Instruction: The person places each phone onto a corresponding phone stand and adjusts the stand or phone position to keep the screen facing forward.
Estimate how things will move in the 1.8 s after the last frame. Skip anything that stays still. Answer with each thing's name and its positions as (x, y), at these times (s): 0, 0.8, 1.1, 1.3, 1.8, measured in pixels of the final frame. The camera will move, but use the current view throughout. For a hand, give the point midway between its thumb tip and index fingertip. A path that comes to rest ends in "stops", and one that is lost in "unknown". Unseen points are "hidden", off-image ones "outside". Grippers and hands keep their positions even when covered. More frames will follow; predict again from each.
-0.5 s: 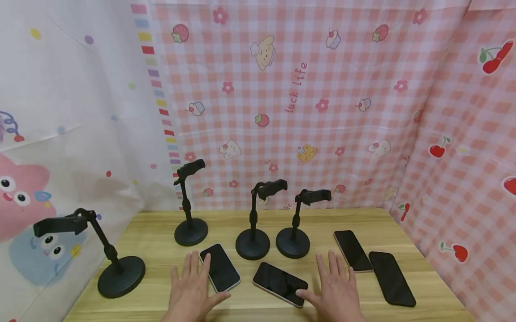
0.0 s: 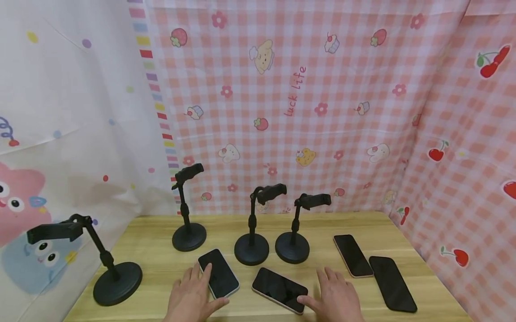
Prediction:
left hand: (220, 278) (217, 292) unknown
right hand: (305, 281) (312, 305) stops

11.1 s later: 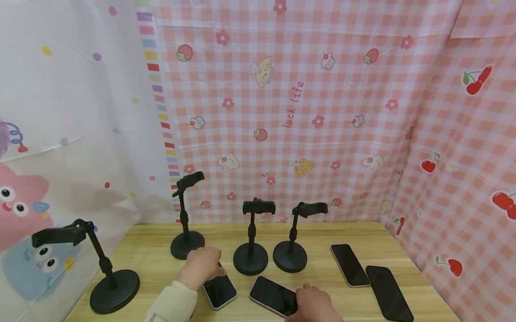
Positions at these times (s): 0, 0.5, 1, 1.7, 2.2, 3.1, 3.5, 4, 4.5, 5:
left hand: (221, 264) (220, 267) (219, 270) (220, 271) (220, 271) (220, 270) (221, 269) (223, 259) (229, 241) (233, 223)

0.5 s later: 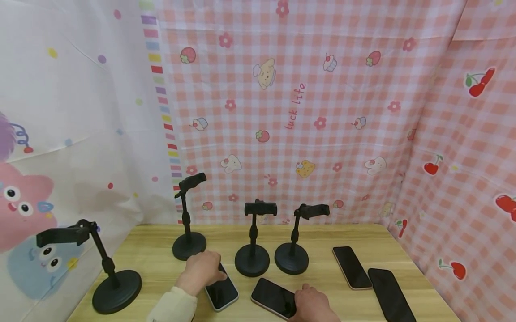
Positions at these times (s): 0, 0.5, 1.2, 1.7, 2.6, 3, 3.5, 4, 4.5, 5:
pink-edged smartphone: (279, 300) (279, 300) (279, 300) (279, 299) (282, 301) (283, 302) (284, 302) (284, 298) (282, 291) (282, 284)
left hand: (221, 268) (220, 271) (221, 273) (221, 272) (222, 271) (222, 270) (224, 260) (230, 242) (234, 224) (243, 208)
right hand: (291, 307) (289, 305) (287, 304) (285, 304) (289, 305) (291, 307) (291, 307) (292, 306) (289, 300) (289, 293)

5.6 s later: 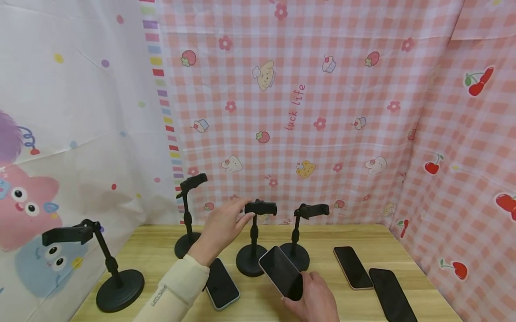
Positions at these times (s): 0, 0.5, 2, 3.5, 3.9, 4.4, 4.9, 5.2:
pink-edged smartphone: (282, 274) (285, 266) (270, 220) (268, 206) stops
left hand: (252, 205) (258, 207) (257, 209) (255, 213) (259, 214) (258, 214) (257, 205) (256, 202)
right hand: (289, 283) (290, 274) (267, 227) (263, 216) stops

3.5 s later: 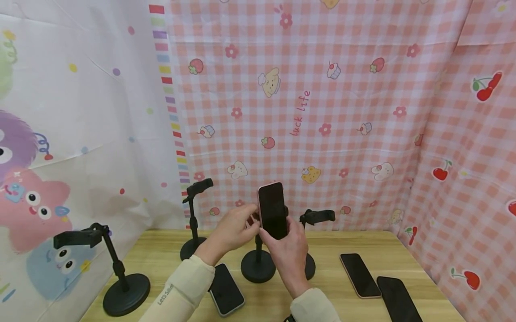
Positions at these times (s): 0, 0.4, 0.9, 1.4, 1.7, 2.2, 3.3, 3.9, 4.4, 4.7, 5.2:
pink-edged smartphone: (273, 211) (275, 212) (276, 212) (276, 210) (274, 210) (269, 211) (262, 210) stops
left hand: (261, 218) (264, 219) (263, 218) (262, 209) (261, 207) (258, 206) (252, 206) stops
right hand: (268, 221) (270, 220) (270, 220) (270, 220) (270, 219) (270, 219) (270, 206) stops

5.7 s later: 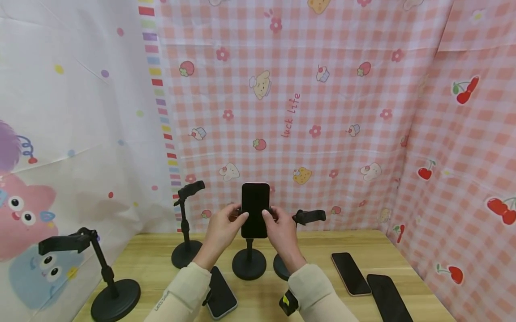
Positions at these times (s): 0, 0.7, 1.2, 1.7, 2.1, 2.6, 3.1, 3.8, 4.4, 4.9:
left hand: (245, 206) (245, 217) (244, 231) (243, 241) (241, 250) (237, 263) (226, 278) (223, 281) stops
right hand: (263, 206) (264, 210) (266, 217) (272, 229) (279, 232) (285, 232) (299, 229) (315, 218) (312, 209) (309, 213)

